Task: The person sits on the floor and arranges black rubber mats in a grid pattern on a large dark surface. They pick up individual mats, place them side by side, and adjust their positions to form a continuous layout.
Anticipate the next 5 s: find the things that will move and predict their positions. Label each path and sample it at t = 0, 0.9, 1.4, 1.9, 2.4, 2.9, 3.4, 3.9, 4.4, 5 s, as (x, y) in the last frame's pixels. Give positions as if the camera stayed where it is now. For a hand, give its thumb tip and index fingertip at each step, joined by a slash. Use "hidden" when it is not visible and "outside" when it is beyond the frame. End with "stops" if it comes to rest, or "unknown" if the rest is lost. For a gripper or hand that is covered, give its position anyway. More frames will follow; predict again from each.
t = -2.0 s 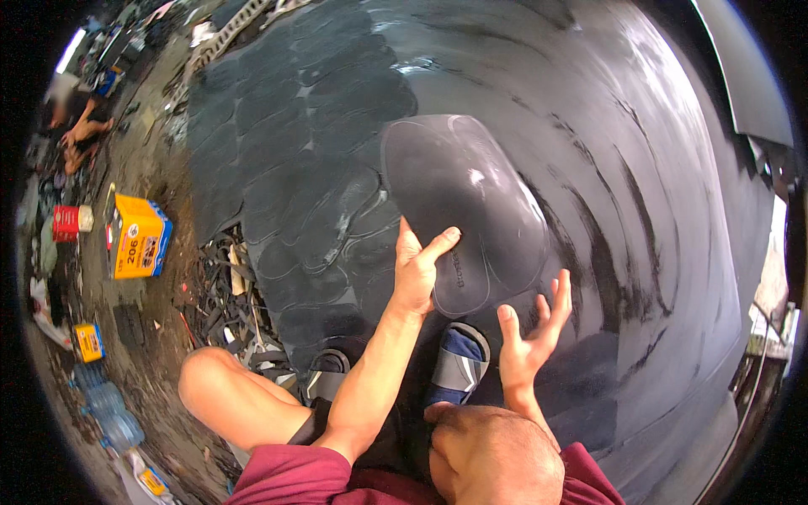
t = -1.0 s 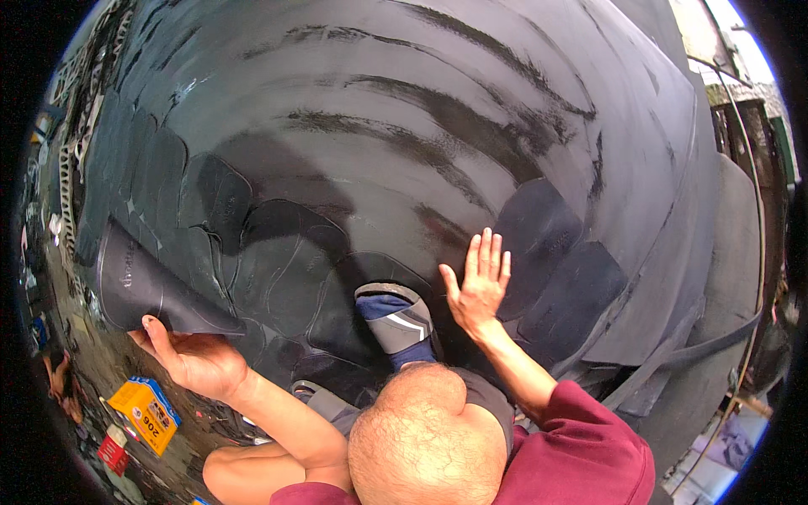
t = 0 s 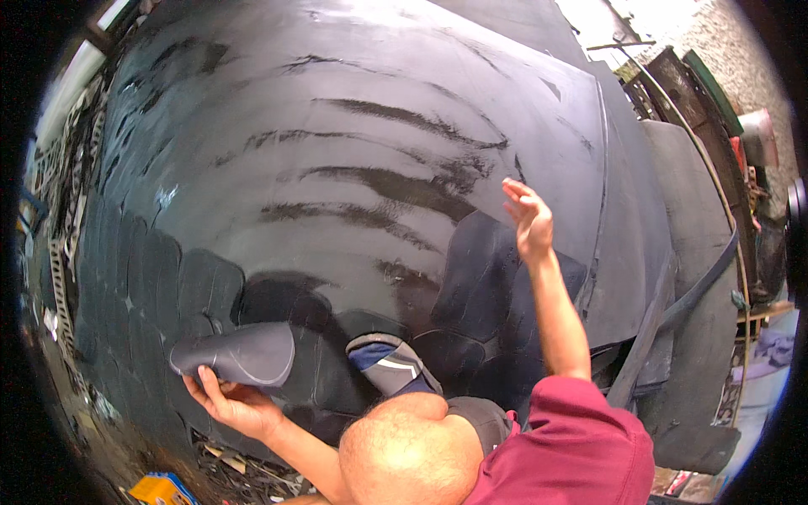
black rubber mat: (237, 353) (202, 328) (214, 260) (220, 254) (209, 254) (205, 263) (205, 270) (205, 265) (352, 196) (393, 255)
left hand: (197, 371)/(182, 364) (152, 353)/(145, 342) (139, 299)/(127, 297) (140, 284)/(125, 286) (142, 284)/(124, 285) (142, 294)/(123, 294) (146, 309)/(126, 308) (148, 308)/(122, 295) (259, 258)/(214, 234) (388, 318)/(373, 320)
right hand: (524, 199)/(509, 185) (504, 129)/(496, 114) (551, 106)/(559, 98) (536, 111)/(556, 107) (534, 88)/(542, 89) (533, 100)/(547, 97) (555, 95)/(557, 90) (529, 106)/(539, 110) (457, 199)/(449, 178) (441, 220)/(433, 200)

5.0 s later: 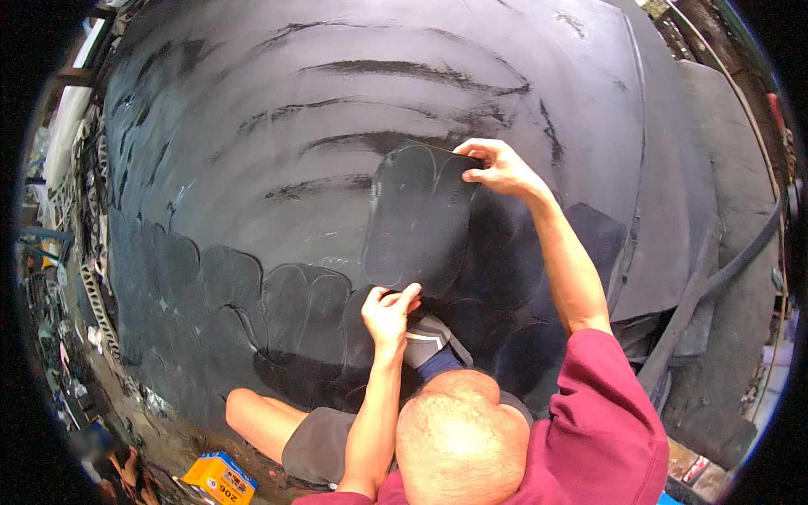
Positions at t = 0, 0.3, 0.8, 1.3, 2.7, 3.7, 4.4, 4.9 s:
left hand: (416, 288)/(401, 291) (415, 284)/(404, 286) (421, 290)/(411, 288) (418, 286)/(406, 286) (404, 284)/(388, 288) (320, 312)/(317, 308) (318, 305)/(317, 307) (285, 328)/(284, 326)
right hand: (467, 178)/(457, 157) (469, 182)/(460, 158) (469, 179)/(456, 158) (466, 176)/(456, 156) (620, 178)/(633, 166) (528, 160)/(538, 135) (549, 161)/(544, 139) (568, 122)/(567, 107)

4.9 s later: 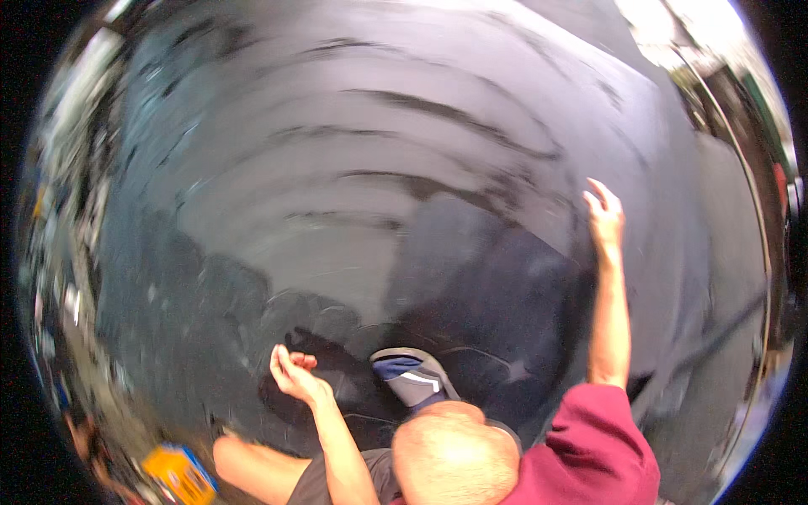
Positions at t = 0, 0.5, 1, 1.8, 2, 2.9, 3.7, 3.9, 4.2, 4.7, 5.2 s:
black rubber mat: hidden (231, 359) (228, 340) (196, 386) (276, 299) (328, 253) (287, 267) stops
black rubber mat: hidden hidden hidden (241, 351) (241, 351) (241, 351) (249, 343) (199, 286) (260, 194) (270, 192) (236, 203)
left hand: (283, 346)/(281, 344) (243, 378)/(241, 401) (232, 375)/(206, 381) (309, 278)/(285, 258) (322, 287)/(308, 280) (345, 284)/(332, 285) (239, 360)/(227, 364) (227, 303)/(200, 296) (264, 255)/(260, 253) (271, 252)/(261, 250) (252, 274)/(240, 249)
right hand: (594, 198)/(596, 183) (525, 228)/(517, 203) (458, 229)/(446, 201) (463, 179)/(469, 152) (442, 156)/(433, 116) (397, 175)/(390, 148) (365, 255)/(361, 221) (330, 220)/(330, 187) (305, 138)/(294, 103) (319, 149)/(304, 115) (277, 180)/(276, 137)

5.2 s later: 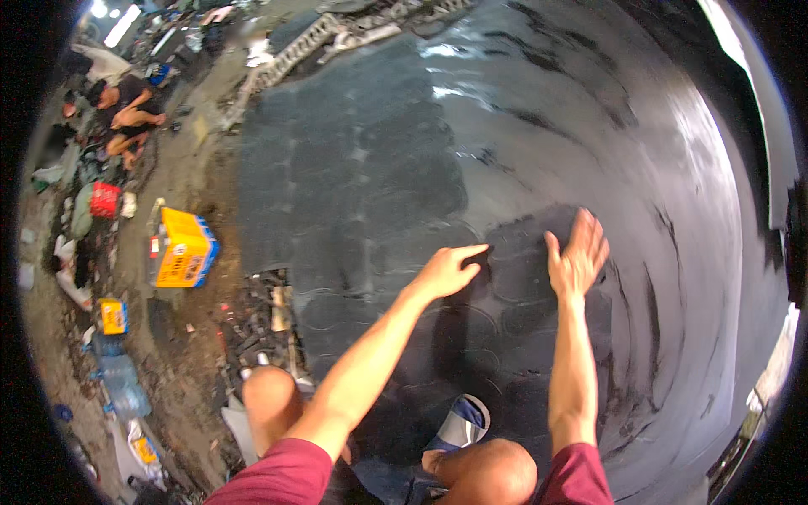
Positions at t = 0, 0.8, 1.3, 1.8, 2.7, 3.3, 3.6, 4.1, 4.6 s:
stack of black rubber mats: hidden (297, 30) (297, 30) (297, 30) (299, 36) (301, 38) (306, 40) (301, 38) outside
white perforated foam strip: hidden (303, 61) (303, 61) (303, 61) (303, 61) (303, 61) (303, 61) (298, 65) (313, 78)
left hand: (471, 267)/(481, 242) outside (139, 329)/(153, 333) (132, 217)/(143, 241) (132, 156)/(141, 175) (160, 118)/(166, 135) (218, 82)/(217, 90) (257, 73)/(250, 79) (229, 92)/(229, 99)
right hand: (552, 238)/(582, 215) (585, 383)/(606, 357) (352, 58)/(372, 50) (295, 37)/(299, 28) (286, 34)/(306, 34) (308, 40)/(299, 32) (311, 47)/(299, 39) (307, 45)/(291, 37) outside

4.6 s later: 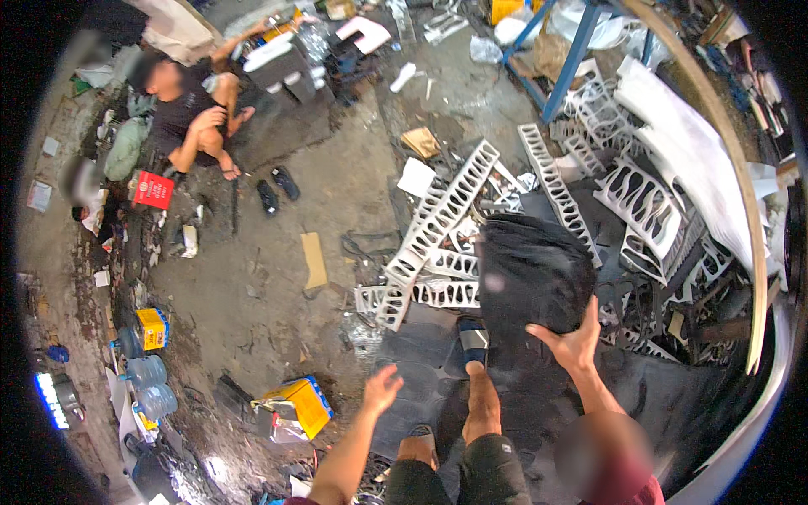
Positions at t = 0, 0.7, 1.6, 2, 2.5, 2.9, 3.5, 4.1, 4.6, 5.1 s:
stack of black rubber mats: (537, 280) outside outside (445, 476) stops
black rubber mat: hidden hidden hidden hidden hidden hidden (433, 446) (543, 493) (544, 474) (542, 468)
left hand: (404, 377)/(397, 363) outside outside (423, 488)/(408, 473) (415, 478)/(401, 476) (410, 473)/(394, 469) (412, 469)/(402, 470) (522, 498)/(519, 493) (516, 483)/(514, 478) (514, 478)/(512, 471)
right hand: (539, 327)/(577, 289) outside outside outside/(488, 499) (510, 500)/(512, 493) (532, 500)/(535, 493) (537, 497)/(539, 491) (574, 500)/(577, 485) (561, 486)/(571, 477) (560, 478)/(570, 470)

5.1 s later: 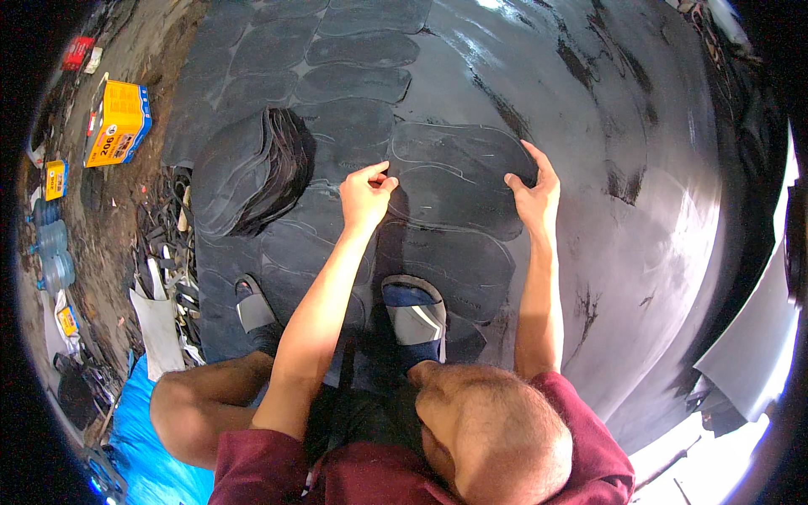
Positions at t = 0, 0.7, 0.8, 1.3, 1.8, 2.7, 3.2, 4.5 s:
black rubber mat: hidden (231, 168) (237, 164) (530, 66) (485, 90) (480, 93) (481, 88) (483, 107)
left hand: (394, 182)/(385, 164) (198, 193)/(187, 198) (207, 195)/(203, 206) (453, 98)/(433, 55) (413, 97)/(403, 85) (411, 100)/(402, 92) (422, 107)/(410, 81) (226, 195)/(214, 208)
right hand: (509, 176)/(523, 143) (469, 170)/(491, 136) (436, 177)/(455, 139) (559, 124)/(556, 112) (523, 122)/(546, 113) (523, 125)/(546, 115) (520, 125)/(544, 117) (541, 102)/(553, 93)

